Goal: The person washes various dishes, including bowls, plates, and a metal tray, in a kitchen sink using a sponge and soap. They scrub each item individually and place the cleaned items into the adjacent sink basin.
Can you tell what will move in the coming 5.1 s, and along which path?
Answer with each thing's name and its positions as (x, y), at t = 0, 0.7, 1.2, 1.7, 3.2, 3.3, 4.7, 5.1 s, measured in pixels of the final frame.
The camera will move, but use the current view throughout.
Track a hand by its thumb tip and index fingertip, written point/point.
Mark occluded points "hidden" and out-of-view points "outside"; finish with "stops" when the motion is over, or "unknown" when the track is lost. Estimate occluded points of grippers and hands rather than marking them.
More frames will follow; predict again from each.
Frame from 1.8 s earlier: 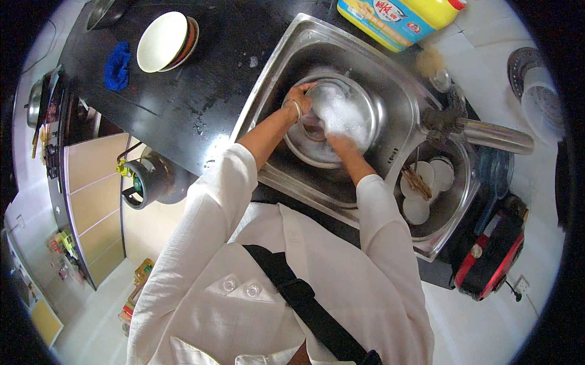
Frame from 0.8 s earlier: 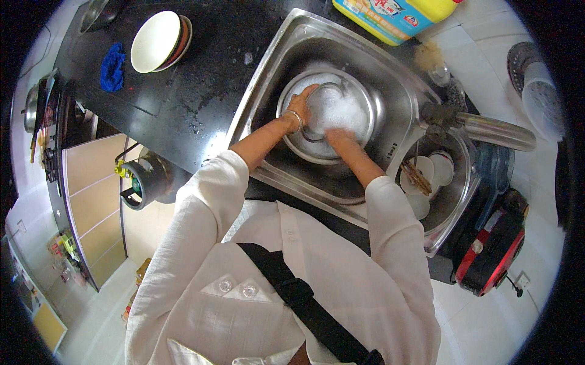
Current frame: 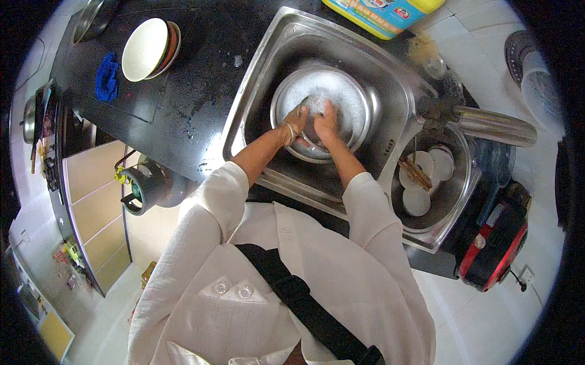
small stainless steel bowl: (316, 120) (312, 115) (314, 118) (307, 96) (348, 118) (359, 121) (436, 190) (436, 191)
white bowl: (144, 49) (144, 49) (144, 49) (144, 49) (144, 49) (144, 49) (164, 54) (198, 60)
orange bowl with green stripe: (172, 45) (172, 45) (172, 45) (172, 45) (172, 45) (172, 45) (197, 51) (242, 61)
white bowl: (178, 43) (178, 43) (178, 43) (178, 43) (178, 43) (178, 43) (204, 47) (248, 62)
pale soapy sponge: hidden (320, 128) (309, 123) (293, 116) hidden hidden (329, 137) (329, 137)
left hand: (307, 102)/(305, 105) (293, 98)/(283, 99) (301, 117)/(299, 122) (296, 120)/(301, 115) (340, 149)/(343, 139) (351, 158)/(355, 146) (167, 75)/(170, 73) (186, 76)/(188, 69)
right hand: (314, 115)/(318, 105) (318, 141)/(312, 133) (337, 97)/(338, 94) (299, 116)/(298, 108) (324, 156)/(378, 135) (326, 159)/(384, 143) (425, 198)/(424, 197) (386, 163)/(388, 152)

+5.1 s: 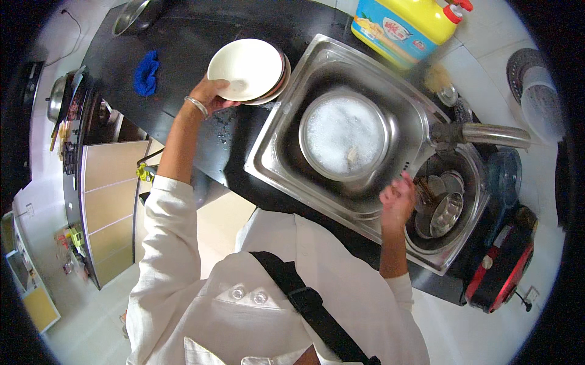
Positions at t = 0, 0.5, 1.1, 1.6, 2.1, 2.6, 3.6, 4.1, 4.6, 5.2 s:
white bowl: (245, 69) (274, 66) (338, 132) (335, 138) (337, 128) (335, 121) (333, 119) (335, 118) (335, 119) (332, 128)
orange bowl with green stripe: (282, 78) (272, 75) (258, 72) stops
pale soapy sponge: (352, 156) (352, 143) (349, 136) (345, 140) (341, 144) (336, 143) hidden hidden hidden hidden
left hand: (232, 81)/(233, 76) (250, 83)/(250, 66) (334, 128)/(323, 116) (329, 116)/(327, 126) (335, 113)/(327, 117) (334, 117)/(328, 113) (331, 127)/(327, 113) (330, 124)/(324, 111) (329, 125)/(323, 112) (320, 126)/(320, 111)
right hand: (402, 182)/(405, 173) (344, 155)/(346, 141) (345, 139)/(350, 134) (336, 143)/(341, 129) (338, 153)/(336, 145) (339, 144)/(336, 130) (331, 150)/(329, 145) (328, 145)/(325, 137) (326, 148)/(323, 135) (338, 153)/(336, 140)

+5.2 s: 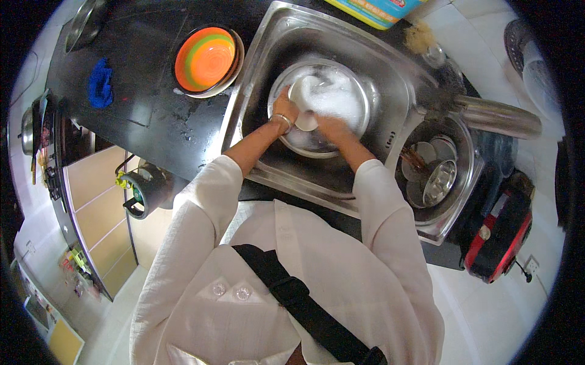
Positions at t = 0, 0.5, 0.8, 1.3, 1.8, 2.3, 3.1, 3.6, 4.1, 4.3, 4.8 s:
white bowl: (304, 102) (315, 117) (316, 113) (312, 96) (315, 98) (313, 111) (317, 100) (324, 102) (424, 168) (452, 196) (439, 193)
left hand: (291, 101)/(289, 85) (296, 109)/(300, 89) (301, 106)/(300, 83) (290, 94)/(289, 84) (301, 88)/(293, 90) (309, 93)/(317, 87) (298, 93)/(300, 80) (316, 103)/(326, 101) (310, 107)/(312, 103) (268, 97)/(281, 99) (197, 83)/(187, 90)
right hand: (316, 126)/(313, 113) (326, 102)/(323, 81) (319, 99)/(312, 88) (321, 103)/(322, 103) (327, 102)/(333, 102) (323, 99)/(328, 90) (320, 130)/(325, 122) (346, 121)/(373, 102) (428, 192)/(449, 181) (446, 215)/(462, 216) (437, 205)/(443, 204)

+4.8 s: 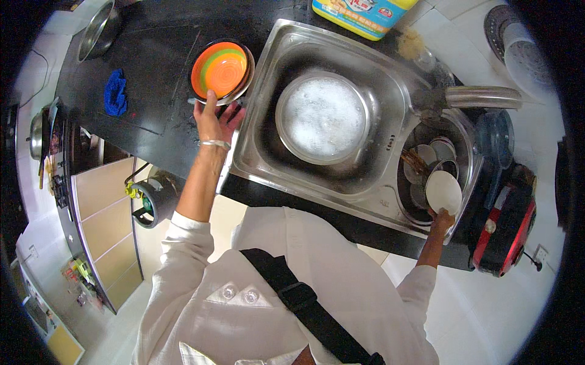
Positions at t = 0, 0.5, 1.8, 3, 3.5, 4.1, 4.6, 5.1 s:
orange bowl with green stripe: (220, 70) (218, 74) (305, 113) (317, 108) (317, 106) (315, 113) (317, 108) (321, 116)
pale soapy sponge: hidden hidden hidden (312, 134) hidden hidden hidden (323, 103)
left hand: (213, 92)/(201, 100) (200, 87)/(199, 82) (303, 110)/(293, 92) (311, 101)/(303, 93) (313, 106)/(309, 95) (312, 113)/(310, 100) (314, 115)/(303, 89) (313, 118)/(303, 89)
right hand: (442, 206)/(448, 204) (442, 200)/(454, 203) (336, 130)/(334, 124) (310, 139)/(311, 130) (314, 134)/(311, 130) (313, 144)/(310, 133) (338, 120)/(339, 111) (326, 116)/(323, 101)

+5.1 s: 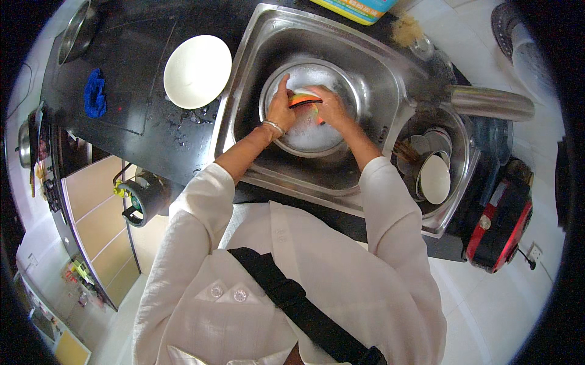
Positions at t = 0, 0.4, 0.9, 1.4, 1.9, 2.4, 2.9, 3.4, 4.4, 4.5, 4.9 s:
orange bowl with green stripe: (306, 107) (307, 100) (304, 101) (306, 101) (294, 100) (303, 111) (306, 111) (296, 97) (297, 106) (296, 96) (314, 97)
pale soapy sponge: (309, 92) hidden hidden hidden (320, 104) (302, 85) (309, 94) (316, 103) (307, 104) (296, 102) hidden
left hand: (298, 109)/(287, 78) (288, 101)/(288, 83) (284, 94)/(281, 94) (302, 129)/(302, 122) (291, 110)/(291, 110) (297, 122)/(299, 120) (294, 114)/(299, 109) (297, 109)/(298, 105) (298, 115)/(299, 111) (299, 116)/(300, 112) (304, 116)/(308, 111)
right hand: (312, 105)/(309, 89) (316, 105)/(324, 107) (311, 110)/(313, 119) (327, 99)/(324, 107) (320, 106)/(316, 97) (304, 84)/(299, 87) (313, 82)/(306, 88) (314, 104)/(315, 97) (307, 106)/(306, 96) (302, 106)/(301, 95) (335, 93)/(316, 91)

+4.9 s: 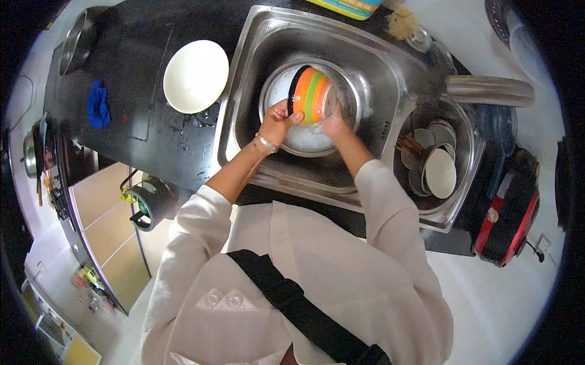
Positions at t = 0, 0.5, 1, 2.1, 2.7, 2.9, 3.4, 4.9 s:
orange bowl with green stripe: (312, 95) (306, 92) (307, 99) (311, 103) (304, 105) (308, 102) (384, 154) (413, 120)
left hand: (303, 115)/(307, 109) (307, 129)/(317, 113) (293, 106)/(288, 106) (287, 92)/(289, 91) (290, 99)/(284, 89) (292, 117)/(302, 93) (350, 158)/(382, 156) (209, 107)/(217, 102)
right hand: (334, 90)/(314, 89) (321, 101)/(332, 86) (325, 102)/(327, 95) (299, 107)/(296, 99) (305, 130)/(304, 124) (320, 126)/(329, 118) (402, 150)/(410, 128) (422, 117)/(415, 105)

